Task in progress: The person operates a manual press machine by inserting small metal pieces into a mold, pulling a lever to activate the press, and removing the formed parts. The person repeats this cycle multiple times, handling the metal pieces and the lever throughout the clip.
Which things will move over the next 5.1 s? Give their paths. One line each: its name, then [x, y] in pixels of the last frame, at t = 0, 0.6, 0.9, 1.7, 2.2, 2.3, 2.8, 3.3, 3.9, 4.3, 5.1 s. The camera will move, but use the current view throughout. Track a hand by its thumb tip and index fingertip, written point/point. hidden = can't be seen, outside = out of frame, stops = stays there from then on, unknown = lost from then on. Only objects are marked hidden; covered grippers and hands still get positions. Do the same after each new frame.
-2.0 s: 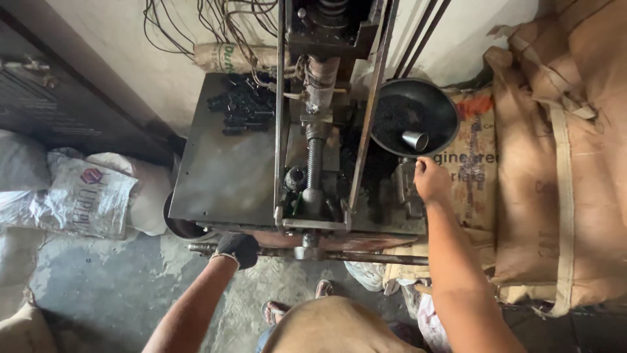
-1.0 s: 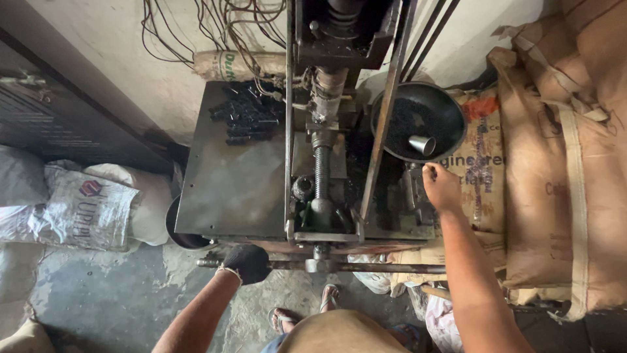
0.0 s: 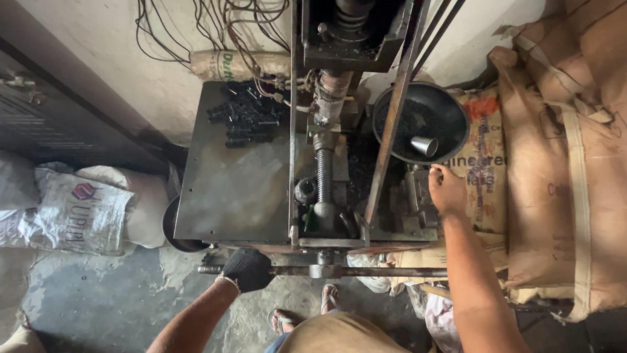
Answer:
long steel screw handle bar: [325, 271] [327, 271] [330, 268] [332, 268] [334, 254] [336, 255] [341, 258] [335, 276] [344, 279] [354, 266] [357, 268]
small black switch lever: [437, 175] [439, 178] [439, 180] [446, 178] [438, 227] [441, 228] [442, 226] [438, 217] [434, 207] [431, 200] [431, 200]
left hand: [269, 272]/[261, 275] [272, 275]/[262, 276] [276, 275]/[265, 274] [271, 271]/[266, 270] [273, 266]/[265, 264] [272, 266]/[266, 263] [244, 260]/[236, 258] [239, 262]/[233, 262] [241, 264]/[236, 261] [246, 258]/[238, 259] [267, 260]/[274, 247]
right hand: [432, 170]/[434, 165] [435, 171]/[436, 166] [435, 172]/[437, 168] [451, 166]/[444, 163] [445, 215]/[443, 206] [450, 215]/[448, 207] [455, 219]/[454, 211] [375, 132]/[373, 129] [432, 98]/[435, 92] [480, 206]/[487, 204] [443, 269]/[437, 275]

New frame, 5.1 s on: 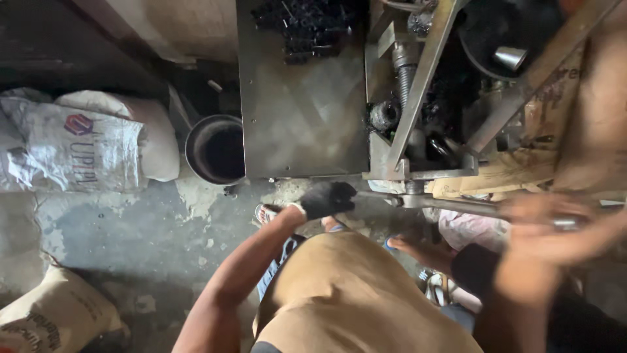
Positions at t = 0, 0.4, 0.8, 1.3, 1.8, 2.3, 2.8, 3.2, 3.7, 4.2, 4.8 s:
metal mold half with cavities: [394, 39] [394, 39] [394, 39] [394, 39] [386, 51] [378, 54] [305, 125] [307, 130] [328, 136] [330, 136] [288, 133]
metal mold half with pins: [392, 34] [392, 34] [392, 34] [392, 34] [387, 46] [377, 48] [312, 130] [315, 128] [336, 144] [338, 144] [314, 134]
left hand: [351, 209]/[352, 194] [305, 178]/[307, 167] [308, 183]/[311, 174] [321, 164]/[323, 154] [404, 46]/[386, 22] [387, 57]/[363, 34] [312, 146]/[293, 113] [324, 143]/[303, 103] [347, 153]/[355, 102] [338, 155]/[354, 111] [303, 155]/[286, 102]
right hand: [602, 226]/[585, 230] [331, 205]/[332, 192] [553, 193]/[537, 188] outside [434, 47]/[434, 56] [480, 57]/[470, 54] [425, 139]/[424, 145] [427, 141]/[428, 152] [430, 141]/[430, 153] [434, 139]/[432, 145] [400, 152]/[399, 147]

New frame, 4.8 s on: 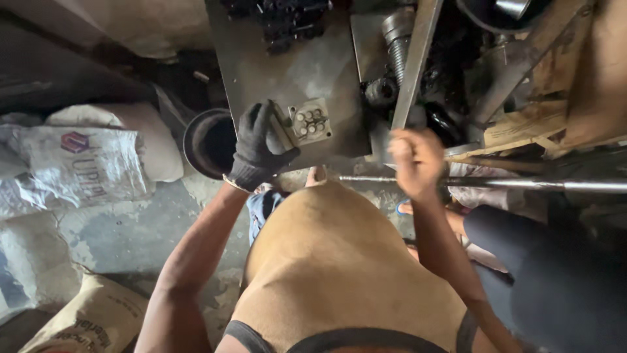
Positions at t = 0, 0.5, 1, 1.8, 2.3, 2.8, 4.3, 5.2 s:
long steel screw handle bar: [421, 181] [421, 181] [421, 181] [421, 181] [421, 181] [421, 181] [421, 181] [448, 180]
metal mold half with cavities: [280, 127] [274, 138] [271, 137] [273, 138] [269, 139] [278, 133] [376, 11] [396, 5]
metal mold half with pins: [311, 122] [311, 122] [311, 122] [308, 129] [305, 130] [292, 136] [376, 5] outside
black molded plastic part: [310, 122] [297, 126] [305, 90] hidden hidden hidden hidden hidden
left hand: [297, 152]/[269, 101] [288, 163]/[266, 107] [292, 167]/[249, 112] [290, 168]/[260, 116] [286, 165]/[257, 119] [282, 162]/[270, 113] [370, 28]/[361, 18] [354, 86]/[351, 69]
right hand: [398, 139]/[397, 134] [290, 133]/[294, 132] [334, 101]/[329, 96] [337, 138]/[320, 98] [337, 136]/[309, 105] [294, 157]/[287, 111] [440, 119]/[447, 112] [498, 160]/[510, 144]

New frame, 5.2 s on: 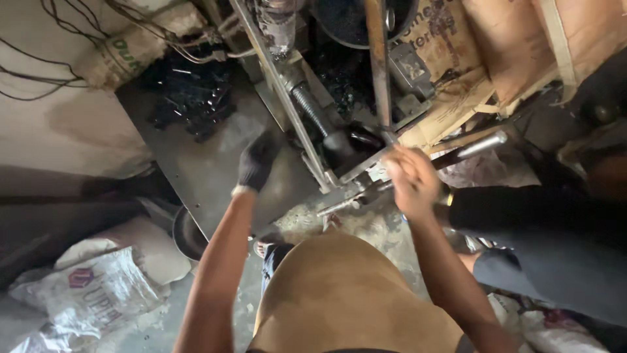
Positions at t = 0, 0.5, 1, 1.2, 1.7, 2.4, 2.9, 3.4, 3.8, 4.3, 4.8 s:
long steel screw handle bar: [377, 191] [369, 208] [365, 196] [364, 192] [377, 207] [372, 198] [365, 199] [359, 202] [359, 204] [364, 204] [366, 201]
small black switch lever: hidden hidden hidden hidden hidden hidden [442, 76] [407, 74] [402, 59] [406, 57] [410, 54]
left hand: [274, 148]/[268, 136] [244, 232]/[239, 222] [253, 231]/[251, 220] [306, 234]/[306, 215] [327, 242]/[323, 233] [302, 260]/[287, 265] [320, 238]/[317, 239] [319, 246]/[317, 246] [324, 248]/[320, 246] [335, 243]/[325, 247] [336, 240]/[326, 245]
right hand: [391, 164]/[395, 147] [403, 180]/[409, 166] [419, 196]/[411, 189] [491, 121]/[506, 114] [486, 117]/[503, 105] [479, 105]/[458, 110] [463, 107]/[461, 106] [417, 81]/[412, 65] [408, 54]/[406, 51] stops

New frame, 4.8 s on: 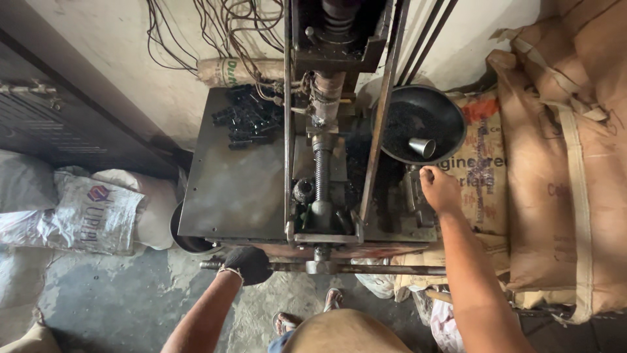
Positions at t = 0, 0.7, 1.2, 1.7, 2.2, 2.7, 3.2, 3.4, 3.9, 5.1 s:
long steel screw handle bar: [320, 267] [322, 267] [325, 268] [326, 269] [327, 266] [327, 277] [325, 252] [327, 252] [330, 257] [340, 276]
small black switch lever: [428, 176] [429, 173] [429, 173] [429, 176] [432, 178] [439, 175] [434, 213] [435, 212] [434, 219] [430, 198]
left hand: [267, 269]/[258, 269] [268, 267]/[257, 268] [270, 266]/[260, 268] [271, 267]/[261, 269] [274, 269]/[263, 268] [271, 268]/[263, 270] [268, 256]/[262, 254] [268, 255]/[262, 255] [267, 258]/[259, 256] [245, 262]/[238, 256]
right hand: [422, 171]/[425, 168] [422, 169]/[426, 166] [423, 168]/[426, 165] [425, 170]/[427, 166] [431, 171]/[430, 167] [446, 169]/[443, 162] [431, 206]/[436, 205] [436, 208]/[437, 202] [440, 211]/[442, 205] [358, 112]/[359, 106]

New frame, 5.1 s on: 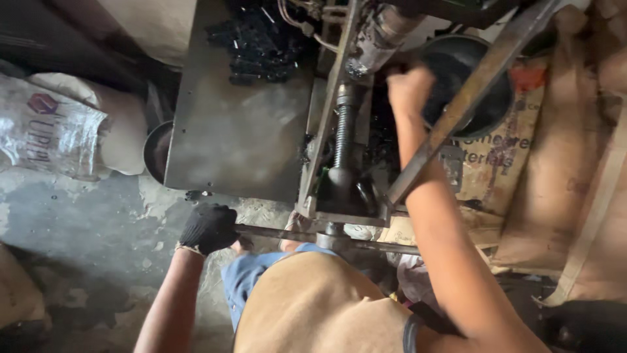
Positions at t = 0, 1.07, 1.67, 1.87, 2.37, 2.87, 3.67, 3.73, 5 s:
long steel screw handle bar: [333, 240] [335, 233] [346, 230] [330, 227] [349, 233] [328, 232] [319, 239] stops
metal mold half with cavities: [350, 80] [350, 80] [350, 80] [350, 80] [350, 80] [350, 80] [341, 78] [341, 82] [205, 141]
metal mold half with pins: [351, 76] [351, 76] [351, 76] [351, 76] [351, 76] [351, 76] [344, 74] [343, 78] [210, 149]
left hand: [237, 233]/[230, 225] [231, 225]/[222, 220] [245, 211]/[242, 212] [249, 219]/[258, 204] [197, 173]/[204, 168] [197, 181]/[207, 173] [327, 66]/[309, 38] [328, 66]/[313, 44] [186, 150]/[170, 120]
right hand: [398, 66]/[401, 58] [472, 173]/[483, 161] [517, 256]/[504, 256] [488, 261]/[487, 258] [265, 208]/[269, 207] [470, 249]/[470, 246] [369, 77]/[373, 83] [366, 84]/[367, 91] [362, 84]/[366, 81]

